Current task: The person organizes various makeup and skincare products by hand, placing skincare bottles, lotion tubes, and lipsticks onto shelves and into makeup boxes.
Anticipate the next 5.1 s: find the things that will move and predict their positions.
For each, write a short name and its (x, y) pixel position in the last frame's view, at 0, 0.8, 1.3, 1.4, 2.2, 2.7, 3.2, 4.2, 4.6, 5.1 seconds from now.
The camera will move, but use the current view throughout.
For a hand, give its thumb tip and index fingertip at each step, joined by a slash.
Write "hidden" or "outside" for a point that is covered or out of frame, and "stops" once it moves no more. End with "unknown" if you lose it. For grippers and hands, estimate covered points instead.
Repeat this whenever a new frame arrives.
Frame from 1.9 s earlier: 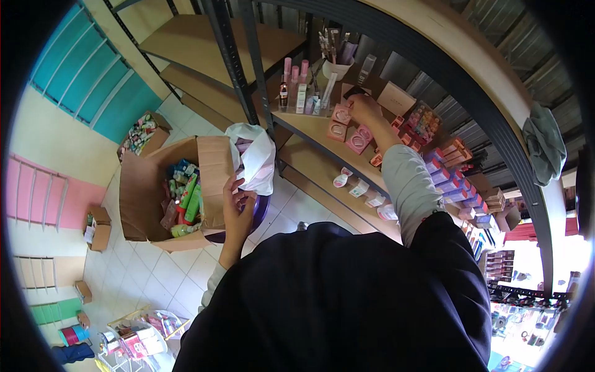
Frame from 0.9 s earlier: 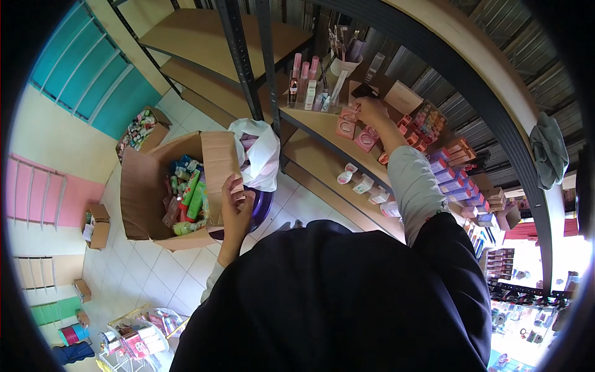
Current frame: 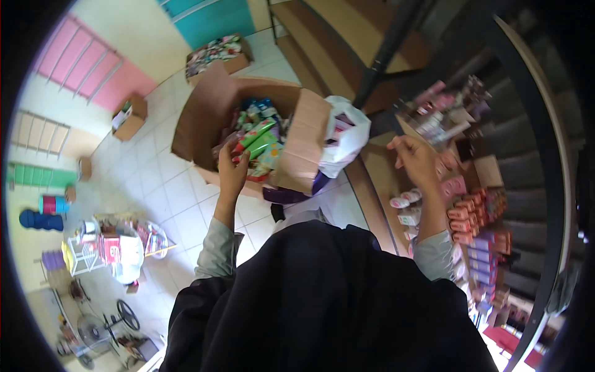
bunch of red and pink cosmetic packets: hidden hidden hidden (231, 136) (227, 136) (235, 95) (330, 166) (414, 290) (399, 282) (422, 281)
pink lip balm blister pack: hidden hidden hidden hidden hidden hidden hidden (417, 306) (419, 293) (451, 304)
left hand: (246, 152)/(236, 139) (227, 150)/(226, 149) (227, 148)/(226, 145) (229, 151)/(229, 149) (228, 143)/(228, 140) (222, 108)/(229, 94) (315, 124)/(341, 143) (417, 292)/(423, 282) (404, 282)/(411, 270) (425, 280)/(427, 268)
right hand: (394, 142)/(390, 147) (250, 144)/(255, 137) (236, 145)/(244, 138) (234, 136)/(239, 130) (230, 124)/(233, 120) (255, 87)/(258, 80) (335, 201)/(337, 189) (419, 304)/(422, 294) (413, 301)/(415, 295) (445, 312)/(450, 307)

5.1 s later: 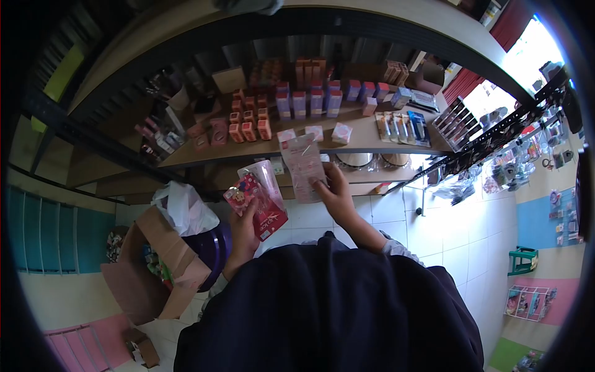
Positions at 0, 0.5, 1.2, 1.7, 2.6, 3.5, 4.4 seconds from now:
bunch of red and pink cosmetic packets: (259, 202) (314, 187) (316, 191) (267, 207) (278, 201) (289, 199) (289, 194)
pink lip balm blister pack: (305, 168) (321, 163) (313, 164) (259, 182) (268, 176) (280, 172) (282, 170)
small peach carton: (369, 106) (369, 106) (369, 106) (369, 106) (408, 101) (415, 108) (442, 130)
left hand: (253, 200)/(249, 191) (313, 177)/(311, 171) (313, 182)/(306, 174) (264, 200)/(252, 190) (276, 194)/(265, 188) (287, 190)/(278, 185) (287, 187)/(278, 181)
right hand: (312, 179)/(314, 168) (330, 180)/(335, 155) (351, 163)/(352, 150) (399, 110)/(398, 105) (409, 106)/(405, 95) (411, 112)/(413, 100) (444, 131)/(439, 123)

